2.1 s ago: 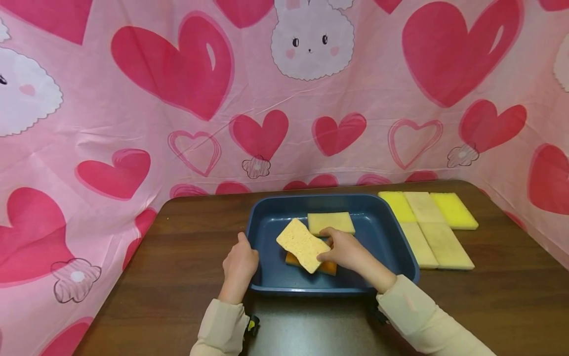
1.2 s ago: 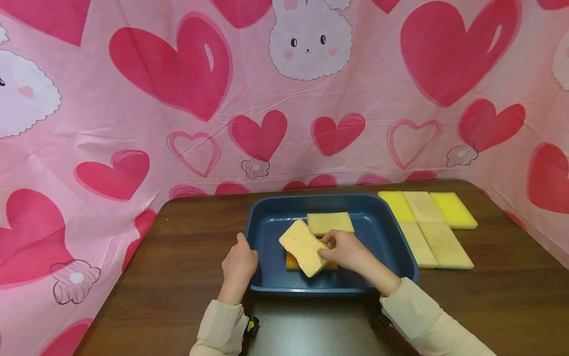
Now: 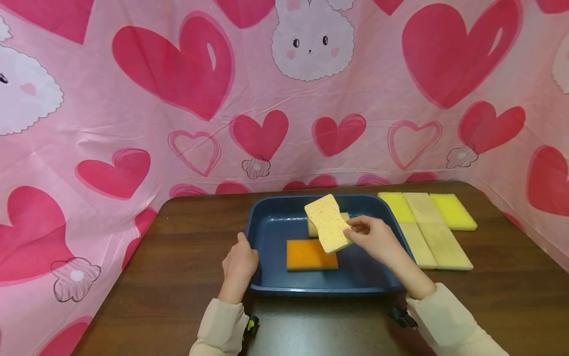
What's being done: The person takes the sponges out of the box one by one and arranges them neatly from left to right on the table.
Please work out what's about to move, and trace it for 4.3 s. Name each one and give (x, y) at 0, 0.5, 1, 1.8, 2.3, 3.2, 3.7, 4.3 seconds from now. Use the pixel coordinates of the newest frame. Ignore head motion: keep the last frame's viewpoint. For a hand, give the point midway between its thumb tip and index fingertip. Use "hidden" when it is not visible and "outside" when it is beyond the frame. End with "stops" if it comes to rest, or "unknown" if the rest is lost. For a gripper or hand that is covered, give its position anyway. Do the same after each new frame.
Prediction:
wavy pale yellow sponge: (329, 223) (348, 215) (367, 209) (392, 207) (409, 209) (432, 219) (442, 223) (455, 226)
right hand: (347, 231) (366, 223) (389, 214) (417, 218) (433, 221) (463, 229) (472, 233) (483, 238)

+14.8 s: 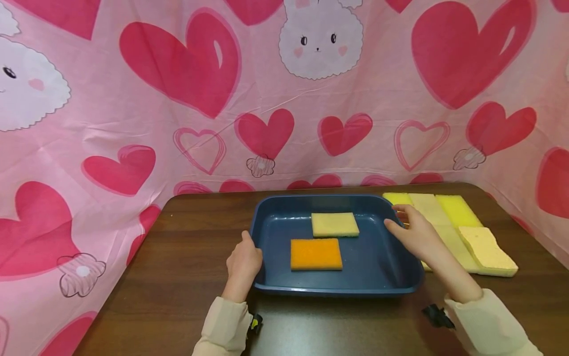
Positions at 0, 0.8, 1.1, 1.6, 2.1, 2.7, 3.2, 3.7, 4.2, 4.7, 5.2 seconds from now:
right hand: (390, 215) (348, 230) (339, 236) (335, 239) (332, 242) (330, 248) (330, 253) (329, 254) stops

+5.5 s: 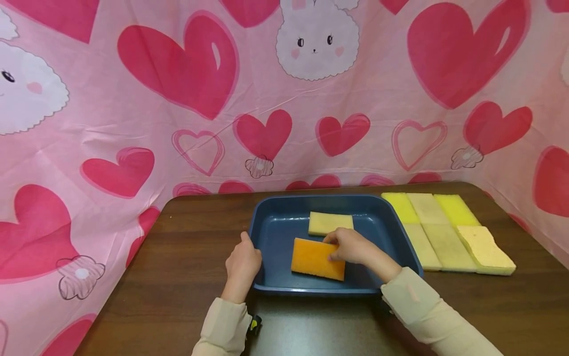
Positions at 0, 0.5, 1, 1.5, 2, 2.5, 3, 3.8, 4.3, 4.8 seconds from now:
orange rectangular sponge: (318, 259) (320, 260) (322, 249) (327, 234) (337, 227) (352, 219) (371, 218) (402, 217) (420, 224) (435, 232)
right hand: (326, 256) (327, 256) (331, 247) (339, 235) (351, 229) (367, 226) (387, 225) (423, 227) (442, 233) (460, 241)

